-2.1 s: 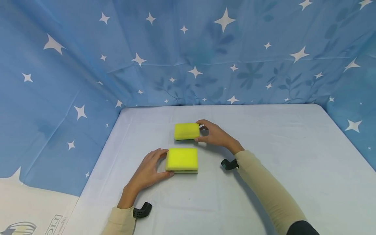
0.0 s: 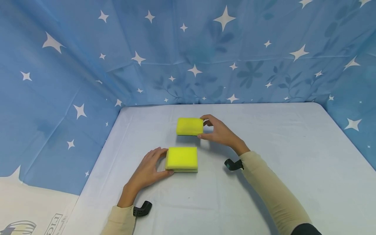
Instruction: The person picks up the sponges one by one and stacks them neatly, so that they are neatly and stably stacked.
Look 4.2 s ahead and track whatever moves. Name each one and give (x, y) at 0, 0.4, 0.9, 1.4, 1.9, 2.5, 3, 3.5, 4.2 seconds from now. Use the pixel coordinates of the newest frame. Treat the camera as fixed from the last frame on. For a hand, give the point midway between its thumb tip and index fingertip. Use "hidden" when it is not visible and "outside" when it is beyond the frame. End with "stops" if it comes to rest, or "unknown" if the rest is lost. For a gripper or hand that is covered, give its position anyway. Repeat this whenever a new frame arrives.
yellow sponge: (190, 127) (189, 127) (188, 128) (187, 129) (187, 131) (183, 133) (181, 135) (181, 140) (181, 146)
right hand: (202, 127) (201, 128) (200, 129) (200, 131) (199, 133) (195, 135) (194, 137) (194, 141) (195, 148)

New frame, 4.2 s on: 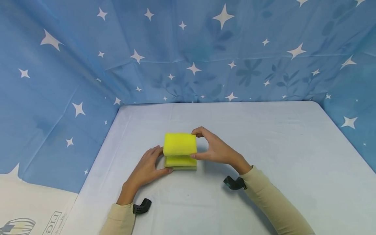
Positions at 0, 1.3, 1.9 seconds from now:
yellow sponge: (180, 144) (181, 151) (182, 152)
right hand: (194, 145) (195, 153) (196, 153)

